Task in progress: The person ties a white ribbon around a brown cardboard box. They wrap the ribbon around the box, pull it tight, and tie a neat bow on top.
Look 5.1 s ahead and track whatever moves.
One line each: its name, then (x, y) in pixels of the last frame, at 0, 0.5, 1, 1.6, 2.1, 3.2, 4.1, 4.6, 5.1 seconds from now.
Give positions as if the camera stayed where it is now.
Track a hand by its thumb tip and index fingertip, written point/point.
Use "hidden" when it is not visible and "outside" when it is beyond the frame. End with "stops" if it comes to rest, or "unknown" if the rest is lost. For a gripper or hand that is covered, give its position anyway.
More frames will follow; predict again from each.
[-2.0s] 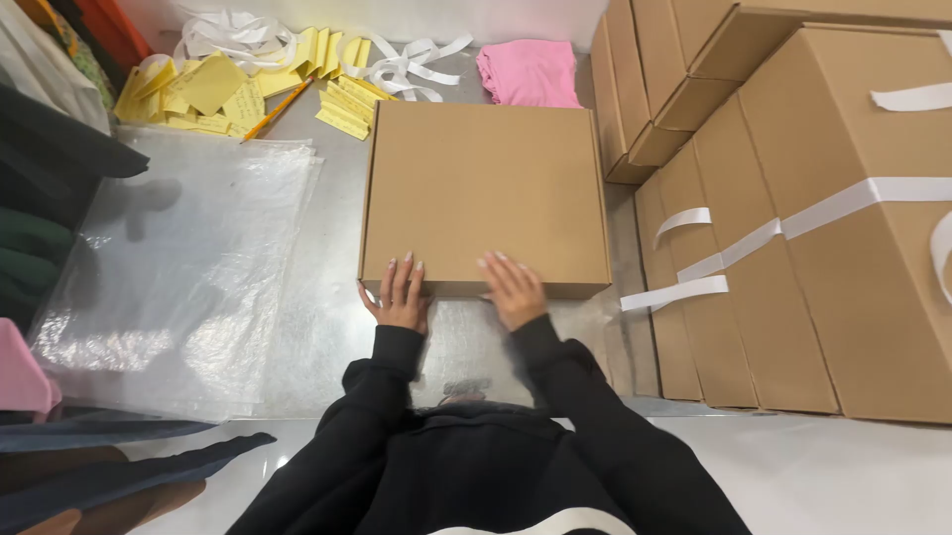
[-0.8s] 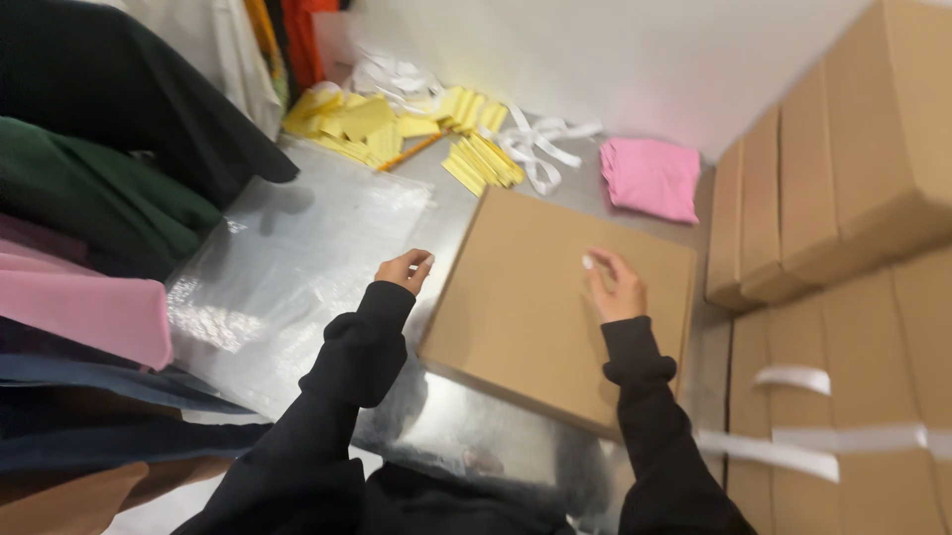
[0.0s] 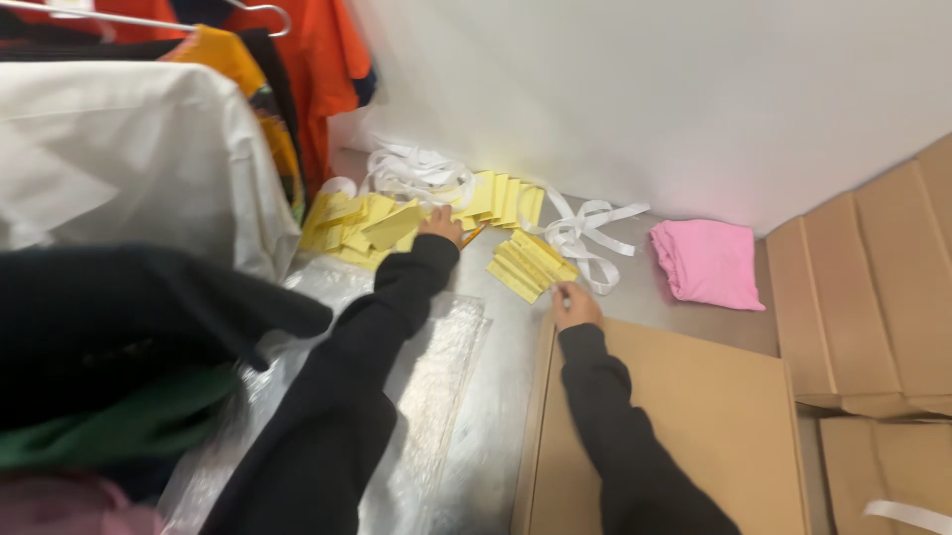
long white ribbon: (416, 171) (416, 170) (453, 174) (547, 277) (584, 387) outside outside outside outside
left hand: (458, 229)/(457, 224) (437, 195)/(430, 198) (507, 196)/(502, 170) (427, 318)/(415, 325) (492, 297)/(484, 312) (471, 494)/(468, 502) outside outside outside
right hand: (554, 290)/(556, 287) (557, 293)/(558, 293) (545, 257)/(537, 254) (621, 205)/(621, 193) (584, 372)/(569, 363) outside/(807, 532) outside outside outside

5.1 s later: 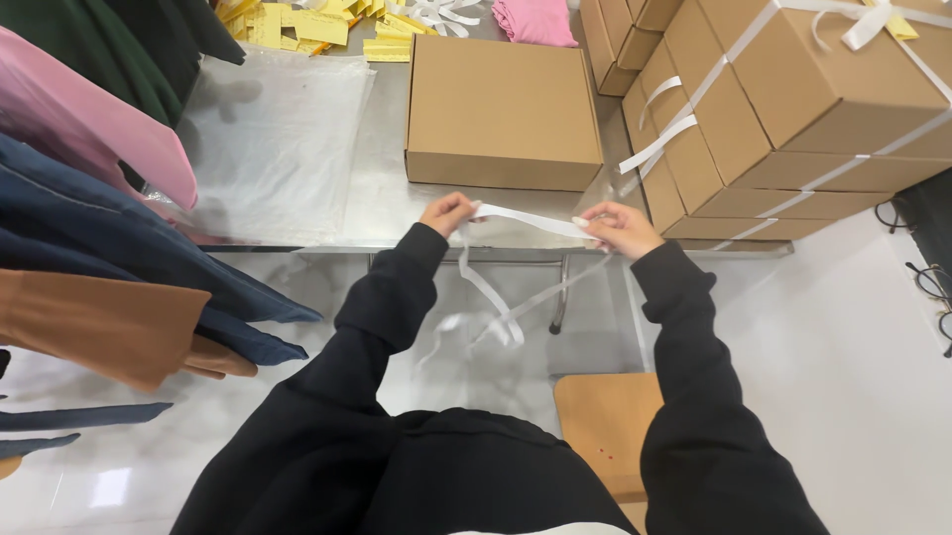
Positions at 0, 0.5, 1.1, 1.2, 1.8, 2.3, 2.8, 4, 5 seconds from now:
long white ribbon: (524, 223) (548, 263) (559, 246) (554, 239) (544, 234) (529, 211) (525, 166) (498, 96) (498, 118)
left hand: (477, 203)/(477, 207) (544, 230)/(546, 249) (520, 240)/(513, 260) (507, 234)/(502, 251) (494, 227)/(491, 236) (446, 199)/(443, 203) (436, 155)/(431, 159) (408, 79)/(396, 86) (403, 118)/(401, 124)
right hand: (584, 229)/(582, 219) (558, 245)/(550, 228) (608, 226)/(607, 234) (607, 221)/(609, 232) (597, 227)/(609, 238) (617, 215)/(615, 208) (620, 168)/(619, 169) (584, 100)/(594, 98) (587, 136)/(588, 136)

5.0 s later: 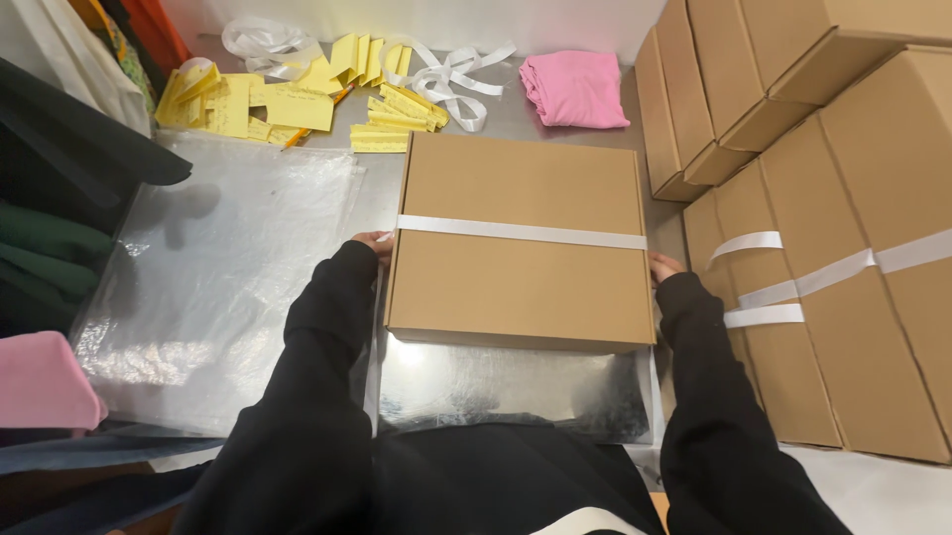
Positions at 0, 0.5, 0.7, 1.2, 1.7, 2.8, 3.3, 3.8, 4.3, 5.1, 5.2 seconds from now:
brown cardboard box: (521, 239) (519, 241) (521, 242) (524, 248) (534, 225) (542, 100) stops
long white ribbon: (521, 232) (519, 232) (520, 234) (523, 240) (525, 174) (527, 189) (537, 190) (535, 196) (529, 189) (538, 186) (542, 188)
left hand: (399, 235)/(398, 236) (400, 233)/(394, 246) (398, 235)/(390, 238) (399, 231)/(392, 240) (391, 202)/(397, 200) (500, 178)/(498, 174) (525, 176)/(537, 179) (533, 180)/(541, 189) (538, 178)/(539, 182) (543, 165)/(530, 182) (544, 160)/(528, 176)
right hand: (635, 256)/(635, 252) (639, 260)/(640, 258) (650, 265)/(641, 259) (648, 269)/(646, 265) (652, 239)/(646, 227) (568, 179)/(572, 172) (549, 169)/(541, 173) (542, 177)/(543, 179) (540, 174)/(543, 175) (554, 215)/(556, 216) (569, 229)/(571, 228)

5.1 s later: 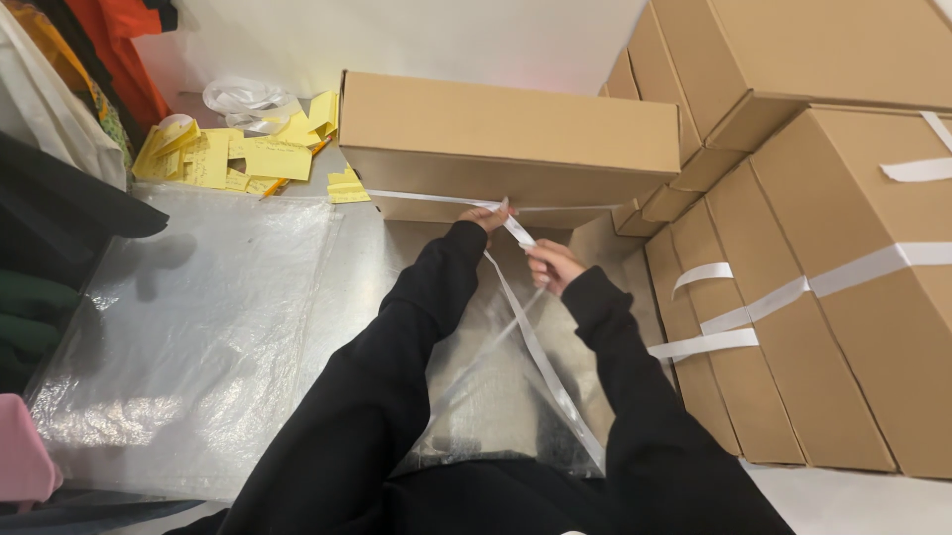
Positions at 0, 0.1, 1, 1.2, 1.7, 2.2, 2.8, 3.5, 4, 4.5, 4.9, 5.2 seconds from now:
left hand: (513, 203)/(503, 219) (514, 199)/(500, 214) (511, 212)/(499, 219) (512, 204)/(496, 220) (513, 203)/(504, 217) (509, 227)/(504, 218) (512, 211)/(508, 209) (477, 215)/(499, 222) (506, 241)/(502, 221) (478, 197)/(483, 197) (492, 202)/(496, 198) (501, 203)/(500, 193)
right hand: (526, 248)/(527, 249) (540, 261)/(542, 260) (510, 224)/(521, 211) (507, 235)/(511, 223) (519, 220)/(513, 225) (523, 218)/(518, 218) (520, 215)/(518, 209) (522, 217)/(521, 213) (523, 213)/(519, 212) (520, 219)/(524, 215) (511, 221)/(514, 217) (492, 222)/(496, 214)

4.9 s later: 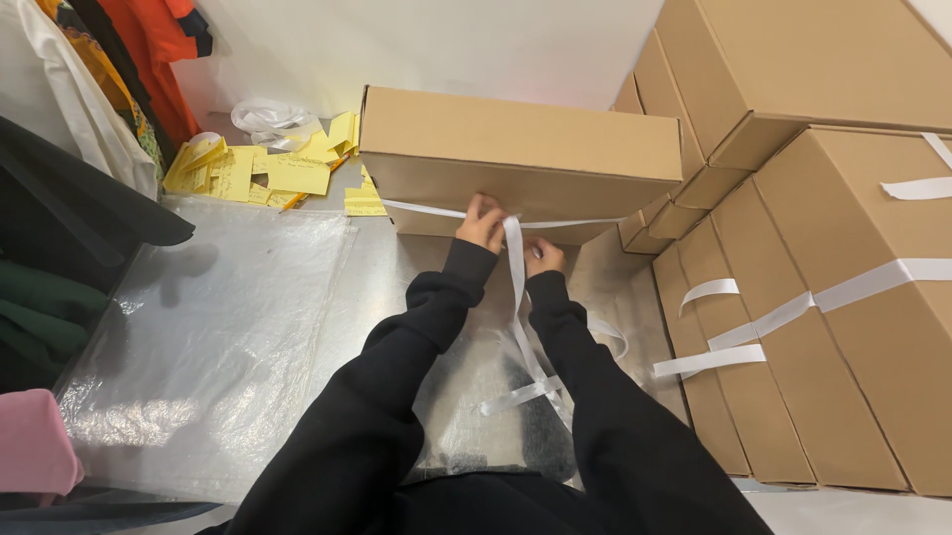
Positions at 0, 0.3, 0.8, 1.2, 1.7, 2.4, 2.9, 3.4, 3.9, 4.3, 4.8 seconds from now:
brown cardboard box: (516, 163) (516, 163) (516, 163) (516, 163) (516, 163) (533, 185) (522, 185) (523, 192) (466, 148) (447, 184) (446, 231)
long white ribbon: (513, 230) (516, 229) (534, 230) (524, 219) (527, 223) (539, 221) (529, 223) (534, 222) (472, 197) (410, 207) (415, 226)
left hand: (501, 221)/(506, 218) (511, 223)/(509, 213) (540, 191)/(557, 191) (551, 162)/(561, 160) (537, 147)/(538, 141) (541, 158)/(537, 158) (543, 157)/(549, 134) (532, 226)/(538, 143) (457, 172)/(447, 78) (405, 207)/(403, 104) (404, 267)/(431, 173)
right hand: (520, 240)/(523, 236) (501, 241)/(505, 233) (492, 240)/(503, 233) (495, 254)/(498, 257) (497, 249)/(495, 254) (518, 252)/(518, 239) (522, 262)/(524, 256) (529, 272)/(526, 262) (530, 272)/(516, 262) (544, 255)/(535, 245) (575, 157)/(546, 178)

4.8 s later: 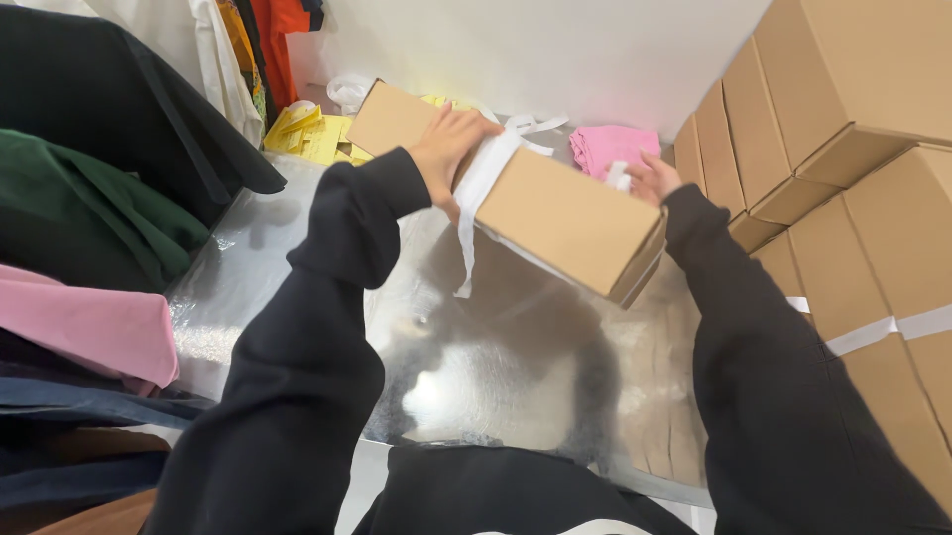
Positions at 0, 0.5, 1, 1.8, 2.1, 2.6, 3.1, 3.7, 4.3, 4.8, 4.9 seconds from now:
brown cardboard box: (506, 196) (507, 245) (506, 265) (540, 263) (551, 260) stops
long white ribbon: (476, 193) (496, 249) (501, 276) (548, 257) (556, 264) (554, 263) (555, 253) stops
left hand: (464, 222)/(502, 137) (478, 286)/(511, 209) (473, 302)/(513, 244) (543, 360)/(550, 334) (546, 331)/(553, 322) (544, 269)/(540, 250) (548, 231)/(544, 229) (559, 235)/(560, 228) stops
right hand: (640, 147)/(608, 167) (595, 129)/(575, 131) (558, 125)/(540, 128) (544, 259)/(541, 252) (548, 269)/(547, 265) (559, 267)/(561, 268) (565, 260)/(561, 258) (535, 273)/(531, 266) (581, 262)/(579, 247) (546, 271)/(539, 258) (544, 279)/(536, 262)

